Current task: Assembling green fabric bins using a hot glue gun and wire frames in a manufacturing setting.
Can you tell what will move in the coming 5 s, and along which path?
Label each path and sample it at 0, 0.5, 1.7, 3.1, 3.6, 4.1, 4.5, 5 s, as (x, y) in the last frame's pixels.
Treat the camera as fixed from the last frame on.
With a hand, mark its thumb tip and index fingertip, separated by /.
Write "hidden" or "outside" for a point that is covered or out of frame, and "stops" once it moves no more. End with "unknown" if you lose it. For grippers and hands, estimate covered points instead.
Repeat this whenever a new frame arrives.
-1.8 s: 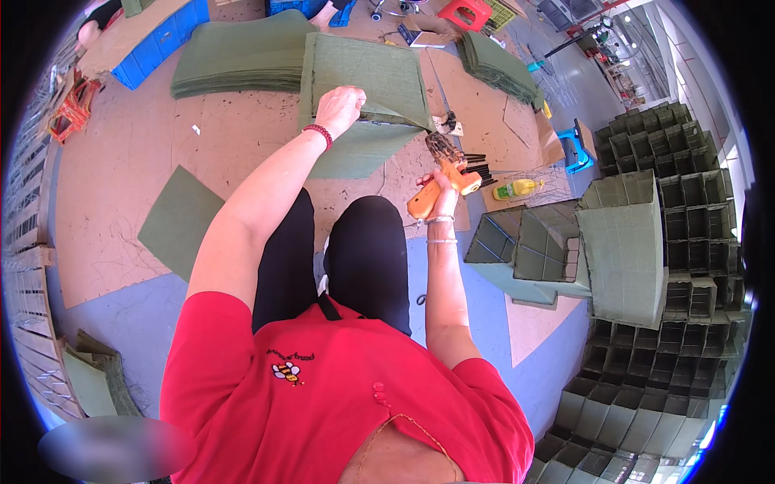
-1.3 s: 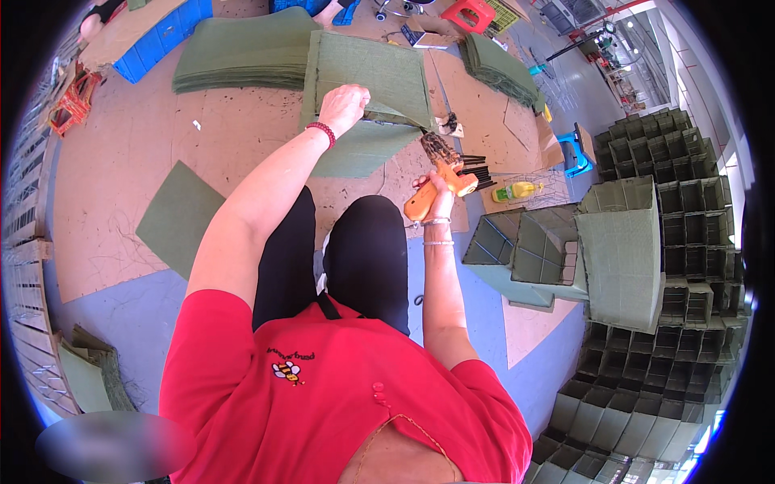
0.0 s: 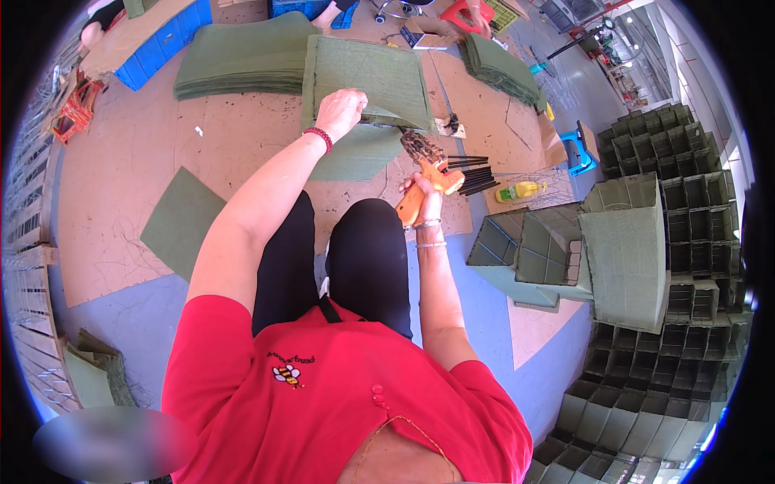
orange hot glue gun: (432, 171) (429, 168) (456, 175) (422, 151) (413, 149) (396, 141) (408, 153) (427, 213)
left hand: (356, 105)/(358, 105) (357, 105)/(358, 105) (355, 106)/(357, 105) (322, 115)/(323, 112) (314, 114)/(317, 110) (313, 112)/(315, 109) (313, 120)/(314, 116) (304, 157)/(294, 158)
right hand: (418, 175)/(416, 172) (412, 175)/(411, 171) (440, 178)/(440, 175) (384, 177)/(381, 174) (375, 174)/(372, 173) (363, 173)/(361, 169) (379, 186)/(376, 182) (409, 229)/(407, 222)

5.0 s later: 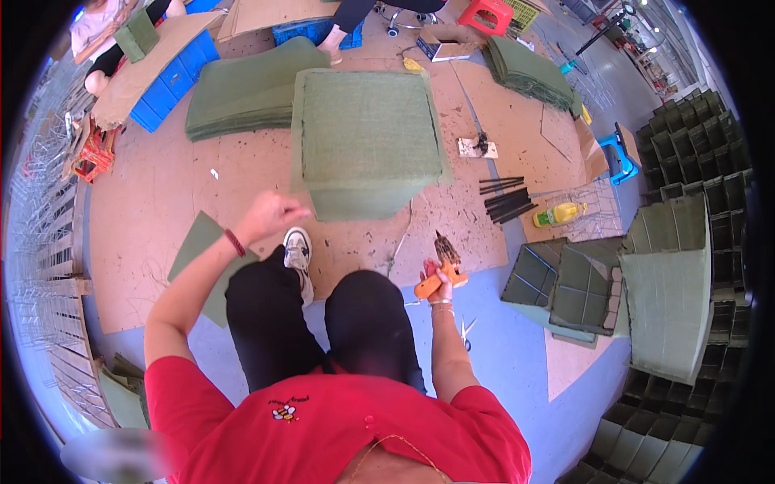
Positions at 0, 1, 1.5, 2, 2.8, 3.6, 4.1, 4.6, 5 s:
left hand: (306, 216)/(297, 216) (401, 184)/(405, 193) (415, 181)/(418, 189) (414, 185)/(416, 192) (414, 182)/(417, 187) (400, 182)/(402, 187) (398, 179)/(400, 188) (385, 183)/(388, 190) (382, 181)/(385, 188)
right hand: (437, 270)/(435, 262) (453, 182)/(439, 186) (435, 181)/(433, 181) (433, 182)/(431, 181) (426, 180)/(424, 184) (415, 182)/(413, 186) (410, 179)/(409, 184) (399, 179)/(398, 185) (397, 179)/(395, 184)

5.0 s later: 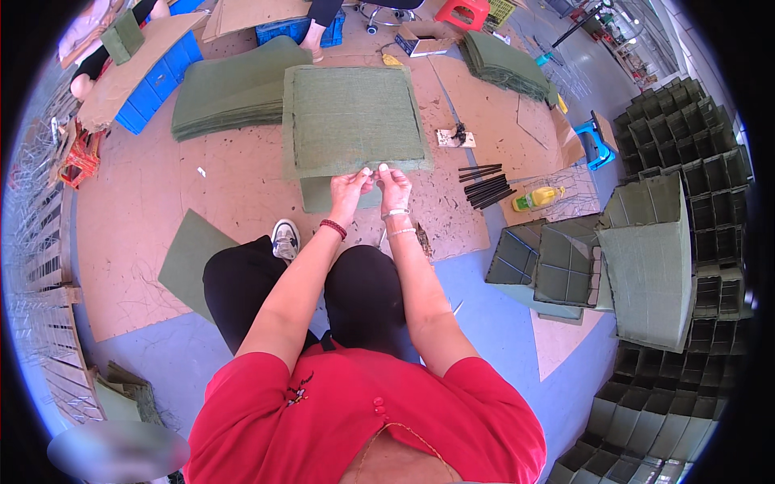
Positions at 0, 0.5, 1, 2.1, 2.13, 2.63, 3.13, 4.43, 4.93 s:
left hand: (366, 169)/(370, 176) (357, 168)/(359, 177) (348, 170)/(352, 179) (336, 169)/(340, 176) (336, 168)/(340, 176) (335, 169)/(338, 175) (322, 173)/(328, 178) (312, 175)/(316, 179) (307, 174)/(311, 173)
right hand: (380, 167)/(379, 172) (371, 167)/(370, 172) (359, 169)/(360, 175) (351, 170)/(350, 171) (351, 169)/(350, 171) (348, 167)/(348, 172) (336, 169)/(338, 173) (322, 172)/(323, 176) (321, 171)/(321, 177)

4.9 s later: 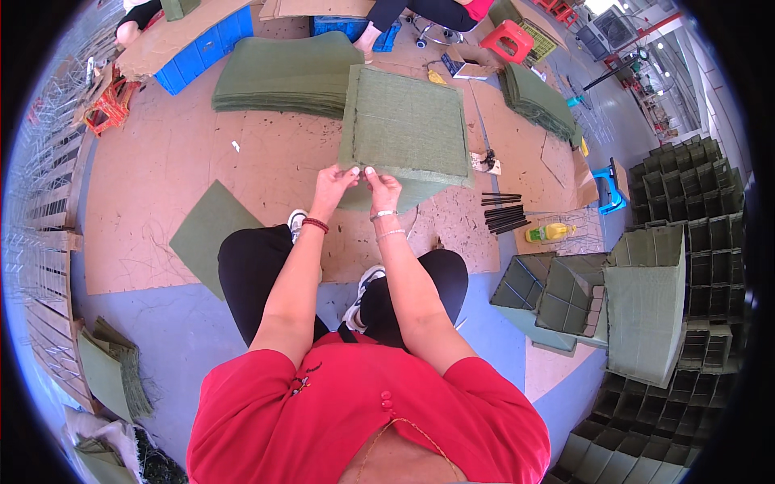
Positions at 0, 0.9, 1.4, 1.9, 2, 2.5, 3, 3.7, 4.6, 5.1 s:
orange hot glue gun: (438, 246) (438, 246) (438, 246) (439, 271) (424, 268) (447, 266) (507, 192) (468, 211) (460, 220) (447, 230)
left hand: (355, 168)/(358, 168) (358, 159)/(362, 161) (389, 205)/(381, 214) (380, 204)/(371, 214) (378, 205)/(368, 218) (386, 210)/(379, 220) (395, 202)/(388, 207) (397, 202)/(390, 204) stops
right hand: (367, 168)/(365, 174) (427, 186)/(429, 185) (457, 165)/(455, 158) (413, 275)/(415, 286) (408, 278)/(414, 287) (432, 272)/(443, 264) (475, 205)/(481, 202) (444, 233)/(454, 227) (435, 238)/(444, 233) (425, 253)/(436, 246)

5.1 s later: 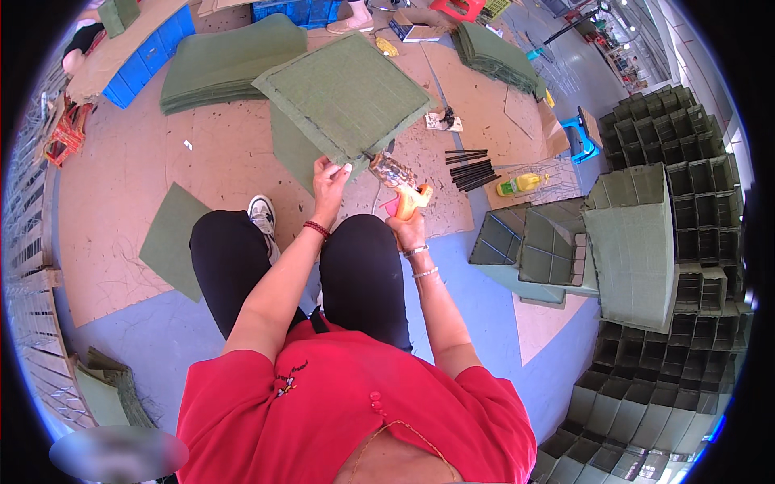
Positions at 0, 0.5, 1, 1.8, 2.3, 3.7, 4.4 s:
orange hot glue gun: (403, 189) (401, 191) (402, 191) (400, 188) (425, 165) (432, 116) (368, 92)
green fabric bin: (340, 109) (344, 110) (342, 108) (341, 108) (340, 108) (359, 114) (360, 116)
left hand: (350, 168)/(345, 170) (350, 168)/(347, 172) (348, 170)/(344, 170) (346, 170)/(343, 169) (346, 172)/(342, 171) (288, 96)/(277, 105) (293, 98)/(284, 103)
right hand: (389, 218)/(399, 210) (388, 222)/(398, 216) (390, 223)/(402, 213) (389, 219)/(401, 210) (406, 189)/(416, 185) (432, 156)/(439, 137) (393, 129)/(402, 115)

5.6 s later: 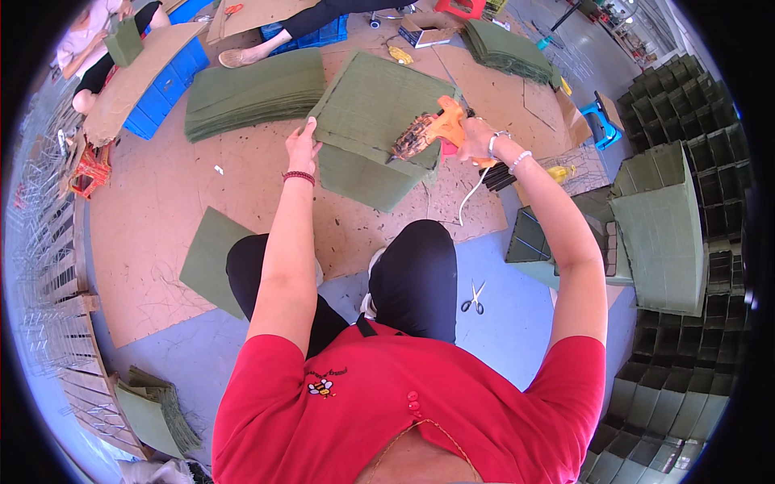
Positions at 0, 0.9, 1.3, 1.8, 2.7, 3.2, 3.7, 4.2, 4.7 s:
orange hot glue gun: (438, 128) (362, 96) (438, 135) (472, 193) (449, 110) (446, 107) (443, 105) (447, 108) (462, 119)
green fabric bin: (380, 126) (380, 129) (381, 127) (417, 133) (370, 133) (367, 132) (362, 131) (367, 132) (369, 132)
left hand: (316, 119)/(308, 124) (315, 124)/(318, 127) (312, 124)/(316, 128) (351, 149)/(349, 138) (313, 89)/(309, 75) (330, 65)/(330, 62) stops
right hand: (465, 156)/(469, 138) (396, 119)/(405, 105) (459, 167)/(460, 154) (450, 202)/(455, 192) (428, 120)/(434, 116) (426, 111)/(430, 107) (423, 109)/(428, 107) (425, 114)/(430, 111) (437, 121)/(444, 119)

